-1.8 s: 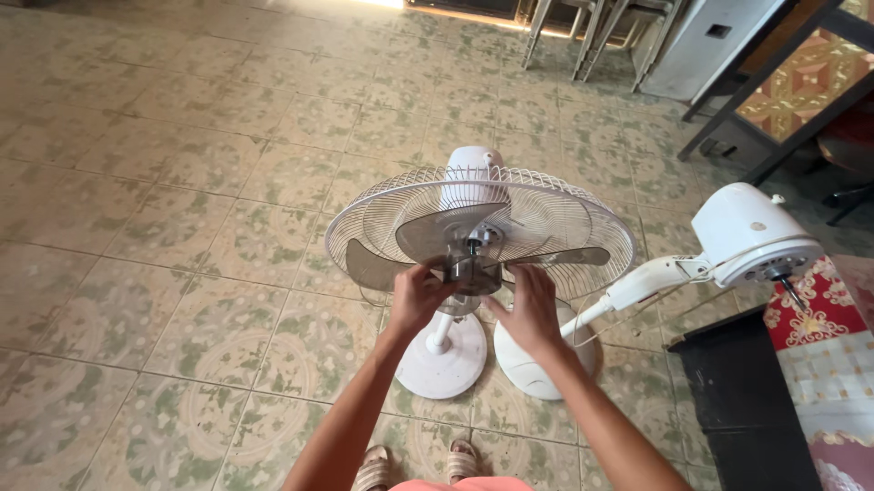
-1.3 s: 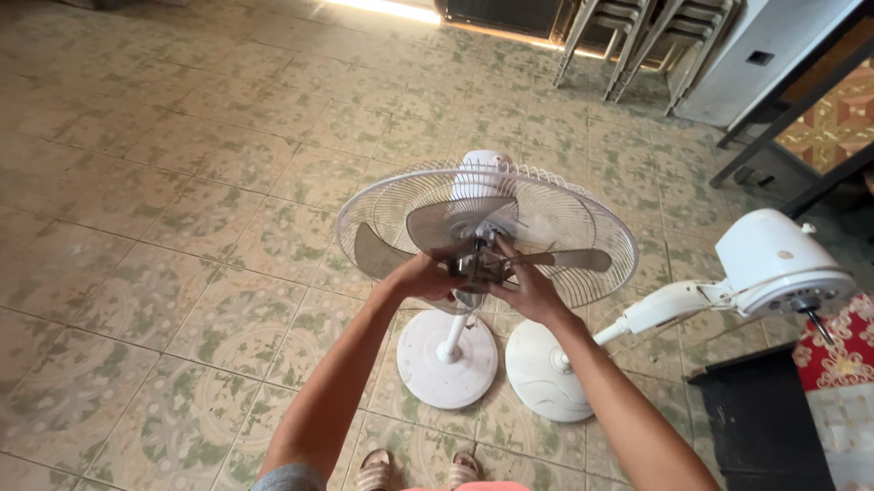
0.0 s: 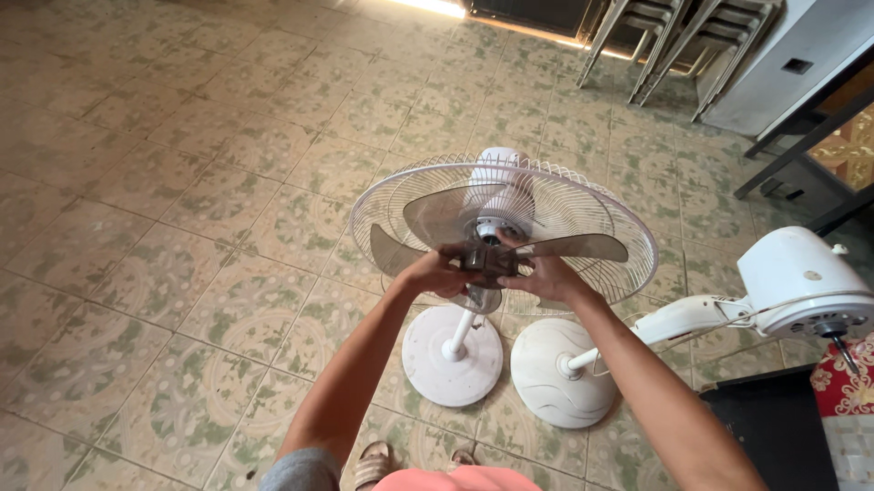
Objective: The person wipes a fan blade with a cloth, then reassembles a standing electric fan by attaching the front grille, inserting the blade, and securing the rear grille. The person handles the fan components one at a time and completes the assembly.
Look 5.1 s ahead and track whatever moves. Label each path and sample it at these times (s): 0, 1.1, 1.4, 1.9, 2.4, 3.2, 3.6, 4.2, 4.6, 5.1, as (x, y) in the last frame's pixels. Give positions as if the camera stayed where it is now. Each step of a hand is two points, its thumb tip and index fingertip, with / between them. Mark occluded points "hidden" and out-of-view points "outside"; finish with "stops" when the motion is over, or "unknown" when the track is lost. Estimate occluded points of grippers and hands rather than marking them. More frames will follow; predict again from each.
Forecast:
translucent gray fan blade: (486, 261) (491, 265) (491, 268) (493, 267) (489, 281) (484, 291) (480, 308) (485, 296) stops
left hand: (477, 280)/(482, 255) (472, 284)/(486, 262) (476, 284)/(487, 264) (479, 283)/(485, 262) (474, 303)/(475, 282) (467, 309)/(472, 285) (466, 326)/(478, 283) (470, 311)/(474, 298) (465, 311)/(469, 296) (467, 306)/(475, 285)
right hand: (500, 285)/(496, 230) (511, 295)/(498, 236) (510, 296)/(497, 235) (511, 293)/(493, 245) (512, 317)/(489, 269) (511, 323)/(484, 261) (510, 343)/(492, 258) (504, 329)/(494, 256) (501, 328)/(492, 258) (498, 320)/(490, 257)

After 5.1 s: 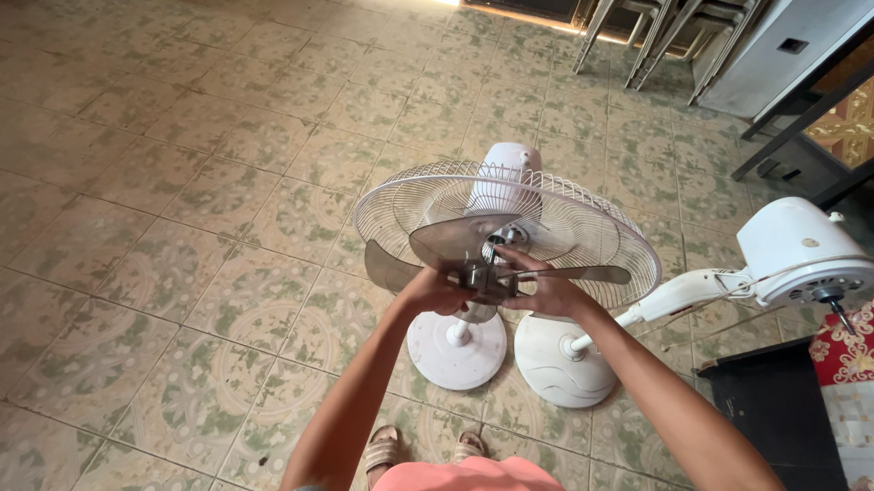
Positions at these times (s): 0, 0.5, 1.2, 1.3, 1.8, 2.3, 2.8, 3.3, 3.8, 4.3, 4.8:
translucent gray fan blade: (488, 280) (487, 282) (493, 270) (495, 271) (495, 267) (496, 258) (495, 260) (496, 254) (496, 250) (494, 254) (492, 257)
left hand: (472, 296)/(479, 274) (471, 298)/(474, 281) (479, 286)/(484, 268) (479, 287)/(482, 267) (483, 284)/(487, 261) (485, 278)/(484, 254) (481, 275)/(462, 240) (485, 268)/(472, 230) (485, 264)/(479, 236) (483, 266)/(451, 222) (436, 274)/(449, 270)
right hand: (504, 309)/(494, 246) (504, 312)/(495, 248) (502, 297)/(497, 246) (503, 298)/(496, 249) (506, 292)/(498, 247) (508, 285)/(500, 247) (505, 286)/(503, 248) (501, 282)/(520, 244) (506, 276)/(515, 249) (505, 279)/(517, 246) (504, 279)/(524, 263)

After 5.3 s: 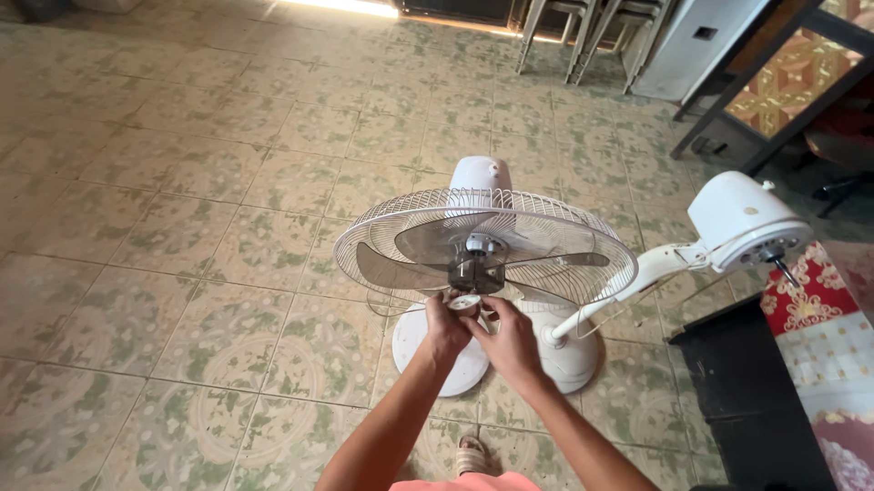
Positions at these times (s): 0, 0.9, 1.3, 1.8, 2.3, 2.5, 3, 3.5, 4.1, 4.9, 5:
small white blade cap: (464, 303) (472, 301) (472, 296) (476, 291) (487, 301) (481, 293) (480, 288) (483, 298) (484, 296) (485, 291) (483, 288)
left hand: (440, 293)/(459, 290) (428, 290)/(406, 252) (438, 297)/(421, 262) (448, 278)/(447, 265) (453, 285)/(460, 249) (455, 284)/(465, 248) (455, 278)/(464, 257) (457, 285)/(461, 271) stops
right hand: (470, 321)/(485, 302) (461, 305)/(478, 300) (462, 303)/(478, 302) (469, 293)/(474, 304) (508, 301)/(483, 306) (495, 296)/(498, 295) (473, 290)/(488, 289) (503, 302)/(485, 304) (494, 297)/(477, 297) (476, 290)/(475, 297) (484, 291)/(467, 299)

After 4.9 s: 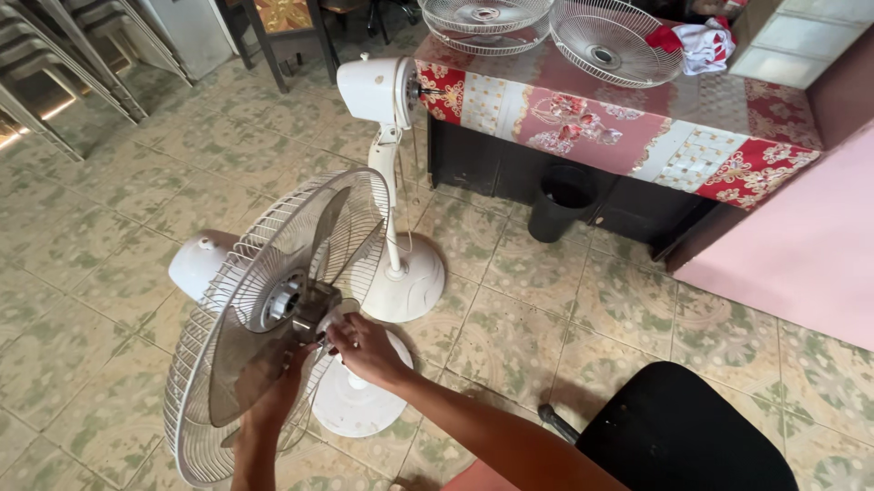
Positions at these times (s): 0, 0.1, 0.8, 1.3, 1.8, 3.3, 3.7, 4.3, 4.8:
translucent gray fan blade: (311, 307) (312, 307) (309, 313) (302, 315) (309, 314) (302, 312) (300, 314) stops
small white blade cap: (335, 319) (331, 319) (331, 324) (326, 327) (336, 321) (325, 324) (321, 325) (323, 324) (317, 329)
left hand: (311, 345)/(302, 336) (311, 348)/(302, 337) (312, 350)/(298, 340) (310, 352)/(290, 339) (316, 347)/(295, 337) (313, 345)/(289, 339) stops
right hand: (330, 328)/(335, 331) (335, 321)/(333, 340) (324, 333)/(336, 316) (323, 336)/(330, 322) (348, 303)/(334, 345) (336, 311)/(324, 344) (321, 339)/(330, 317) (334, 310)/(325, 342) (310, 340)/(323, 325)

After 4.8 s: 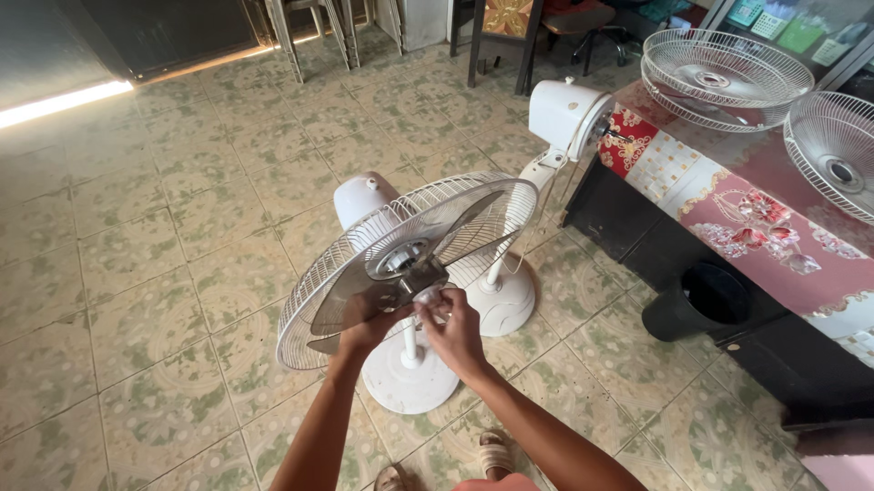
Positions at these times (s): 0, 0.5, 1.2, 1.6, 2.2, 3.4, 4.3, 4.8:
translucent gray fan blade: (421, 276) (419, 277) (415, 277) (410, 278) stops
small white blade cap: (430, 297) (425, 298) (425, 297) (419, 298) (419, 305) (406, 302) stops
left hand: (413, 309)/(400, 293) (410, 312)/(400, 301) (410, 313)/(401, 298) (409, 312)/(391, 294) (401, 333)/(380, 336) (391, 306)/(415, 292) (384, 312)/(416, 297) (388, 312)/(412, 305)
right hand: (421, 303)/(436, 297) (439, 295)/(415, 318) (415, 310)/(432, 299) (424, 311)/(419, 299) (418, 320)/(419, 301) (439, 282)/(431, 271) (444, 281)/(435, 276) (442, 280)/(439, 276)

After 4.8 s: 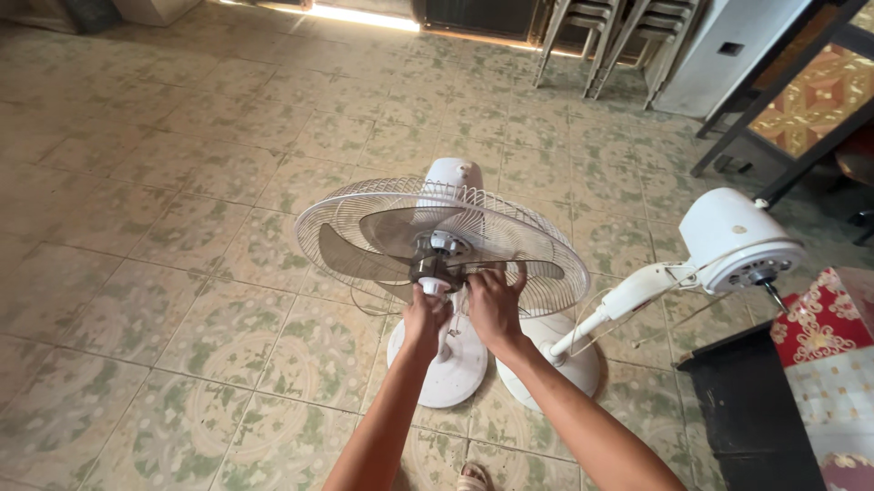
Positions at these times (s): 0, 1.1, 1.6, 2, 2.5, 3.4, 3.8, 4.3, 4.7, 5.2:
left hand: (415, 281)/(439, 292) (429, 291)/(428, 295) (445, 298)/(422, 290) (442, 302)/(429, 301) (421, 282)/(455, 297) (422, 286)/(442, 299) (419, 289)/(429, 309) (434, 286)/(443, 295) (425, 291)/(447, 303) (434, 296)/(450, 309)
right hand: (469, 287)/(469, 282) (468, 292)/(470, 284) (470, 292)/(470, 283) (471, 291)/(470, 283) (470, 285)/(471, 279) (470, 300)/(470, 290) (478, 302)/(469, 288) (476, 301)/(470, 288) (472, 298)/(465, 282) (462, 314)/(468, 289)

